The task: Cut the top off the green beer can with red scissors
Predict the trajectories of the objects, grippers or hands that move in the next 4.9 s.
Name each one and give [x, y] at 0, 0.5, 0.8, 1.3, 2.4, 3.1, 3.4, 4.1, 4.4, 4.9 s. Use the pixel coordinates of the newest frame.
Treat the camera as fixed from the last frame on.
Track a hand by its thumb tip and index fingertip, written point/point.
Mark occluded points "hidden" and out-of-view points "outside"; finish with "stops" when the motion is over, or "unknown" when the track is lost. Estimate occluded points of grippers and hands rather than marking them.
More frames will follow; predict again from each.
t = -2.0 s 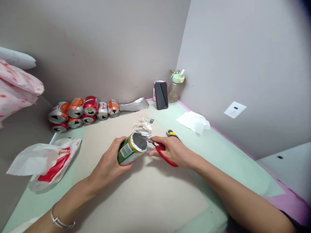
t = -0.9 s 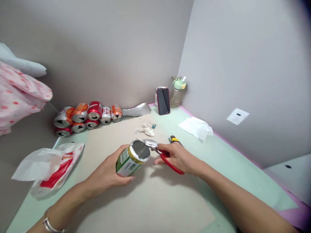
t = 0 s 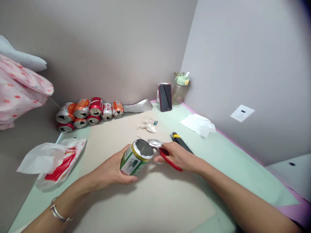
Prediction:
green beer can: [136, 158] [133, 153] [133, 149] [135, 153] [131, 149] [132, 144] [131, 145] [131, 145] [132, 145] [134, 149]
red-handled scissors: [163, 153] [163, 151] [162, 148] [162, 149] [161, 147] [161, 145] [160, 149] stops
round silver can end with metal strip: [155, 142] [156, 138] [155, 139] [160, 144] [161, 140] [161, 140] [159, 143] [160, 142] [159, 142] [163, 145]
left hand: [137, 179]/[142, 149] [133, 168]/[135, 143] [141, 161]/[134, 142] [142, 167]/[138, 146] [134, 163]/[134, 139] [135, 156]/[125, 135] [132, 156]/[127, 136] [134, 155]/[127, 137] [135, 155]/[128, 137] [136, 160]/[134, 140]
right hand: [152, 159]/[165, 158] [153, 156]/[155, 152] [153, 153]/[158, 153] [153, 155]/[160, 155] [156, 153]/[159, 150] [155, 149]/[161, 150] [154, 152]/[155, 151] [154, 150]/[156, 149] [154, 154]/[156, 149] [153, 152]/[152, 147]

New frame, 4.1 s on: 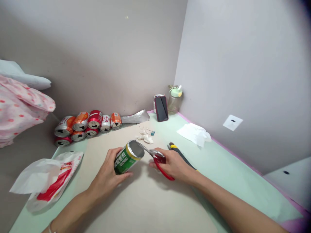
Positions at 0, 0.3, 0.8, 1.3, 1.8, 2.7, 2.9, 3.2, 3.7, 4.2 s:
red-handled scissors: [157, 159] [157, 158] [157, 160] [165, 169] [160, 164] stops
round silver can end with metal strip: [157, 153] [156, 154] [160, 157] [157, 163] [152, 166] [146, 168] [143, 172] [147, 176] [151, 172] [151, 182]
left hand: [131, 168]/[125, 149] [132, 169]/[126, 149] [133, 174]/[131, 153] [129, 178]/[130, 152] [132, 174]/[129, 154] [135, 175]/[129, 148] [135, 173]/[128, 152] [132, 174]/[126, 152] [131, 172]/[127, 149] [134, 176]/[132, 154]
right hand: [150, 163]/[153, 161] [151, 166]/[153, 161] [150, 165]/[149, 159] [155, 165]/[153, 168] [158, 167]/[149, 163] [153, 163]/[154, 169] [151, 165]/[152, 165] [150, 168]/[152, 166] [155, 164]/[149, 162] [153, 162]/[150, 163]

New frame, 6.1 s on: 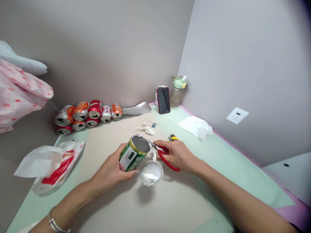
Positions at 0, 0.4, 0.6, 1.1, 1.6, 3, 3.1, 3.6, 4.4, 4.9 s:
green beer can: [134, 153] [130, 153] [131, 147] [134, 153] [130, 156] [126, 160] [129, 155] [136, 152] [126, 152] [131, 145]
round silver can end with metal strip: [151, 173] [143, 171] [137, 162] [137, 175] [136, 182] [126, 187] [132, 176] [131, 176] [119, 175] [124, 164]
left hand: [137, 170]/[136, 149] [134, 173]/[136, 144] [136, 160]/[131, 138] [140, 167]/[135, 145] [136, 175]/[135, 152] [129, 185]/[137, 154] [131, 173]/[135, 145] [138, 164]/[134, 143] [130, 173]/[134, 147] [133, 160]/[123, 134]
right hand: [152, 154]/[153, 151] [153, 156]/[155, 157] [152, 153]/[159, 157] [151, 155]/[153, 150] [153, 158]/[159, 159] [152, 163]/[160, 164] [152, 157]/[159, 161] [152, 153]/[153, 149] [153, 157]/[168, 159] [152, 151]/[161, 154]

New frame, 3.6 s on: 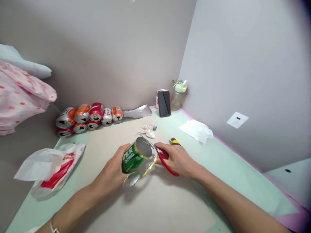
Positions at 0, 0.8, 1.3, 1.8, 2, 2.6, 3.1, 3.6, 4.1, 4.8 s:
green beer can: [137, 155] [127, 156] [132, 148] [132, 149] [132, 149] [133, 152] [131, 152] [137, 157] [132, 157] [131, 161]
round silver can end with metal strip: [132, 180] [120, 179] [125, 168] [123, 166] [121, 166] [122, 172] [119, 171] [128, 178] [134, 181] [151, 184]
left hand: [139, 168]/[135, 146] [131, 177]/[135, 150] [134, 164]/[124, 138] [134, 162]/[127, 139] [132, 162]/[128, 142] [134, 167]/[131, 146] [135, 168]/[131, 149] [137, 173]/[136, 149] [135, 174]/[135, 150] [131, 183]/[137, 155]
right hand: [153, 157]/[154, 152] [154, 161]/[169, 163] [153, 155]/[162, 158] [152, 155]/[159, 159] [151, 157]/[157, 157] [153, 156]/[158, 157] [152, 158]/[158, 158] [156, 157]/[153, 156] [153, 158]/[157, 160] [151, 163]/[158, 162]

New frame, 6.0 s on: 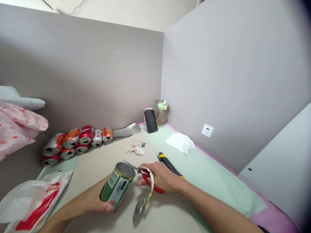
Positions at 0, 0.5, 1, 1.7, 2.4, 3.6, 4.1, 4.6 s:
green beer can: [117, 186] [110, 178] [106, 163] [103, 160] [97, 157] [120, 172] [122, 172] [126, 180]
red-handled scissors: [145, 175] [145, 169] [143, 135] [134, 147] [120, 165] [141, 150] [142, 161] [140, 166]
round silver can end with metal strip: [139, 210] [131, 192] [133, 155] hidden hidden [139, 140] stops
left hand: [111, 209]/[125, 176] [104, 194]/[115, 183] [107, 180]/[112, 163] [104, 176]/[109, 157] [102, 169]/[104, 154] [117, 186]/[115, 161] [120, 188]/[118, 164] [121, 192]/[122, 166]
right hand: [136, 183]/[145, 179] [138, 171]/[142, 169] [140, 137]/[140, 134] unknown

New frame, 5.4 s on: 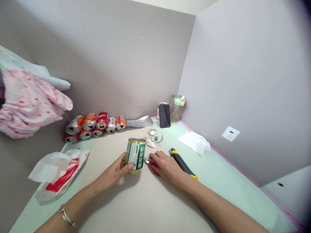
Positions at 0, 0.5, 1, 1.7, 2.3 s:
green beer can: [135, 155] [134, 156] [132, 153] [134, 151] [125, 160]
left hand: [136, 162]/[138, 152] [133, 160]/[138, 151] [133, 157]/[136, 152] [130, 155]/[129, 150] [126, 165]/[130, 143]

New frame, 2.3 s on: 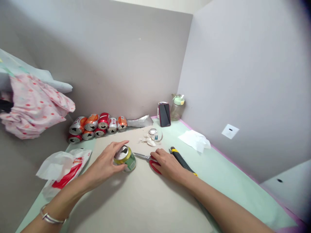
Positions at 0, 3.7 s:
green beer can: [125, 159] [140, 148]
right hand: [154, 163]/[152, 160] [143, 143]/[143, 129]

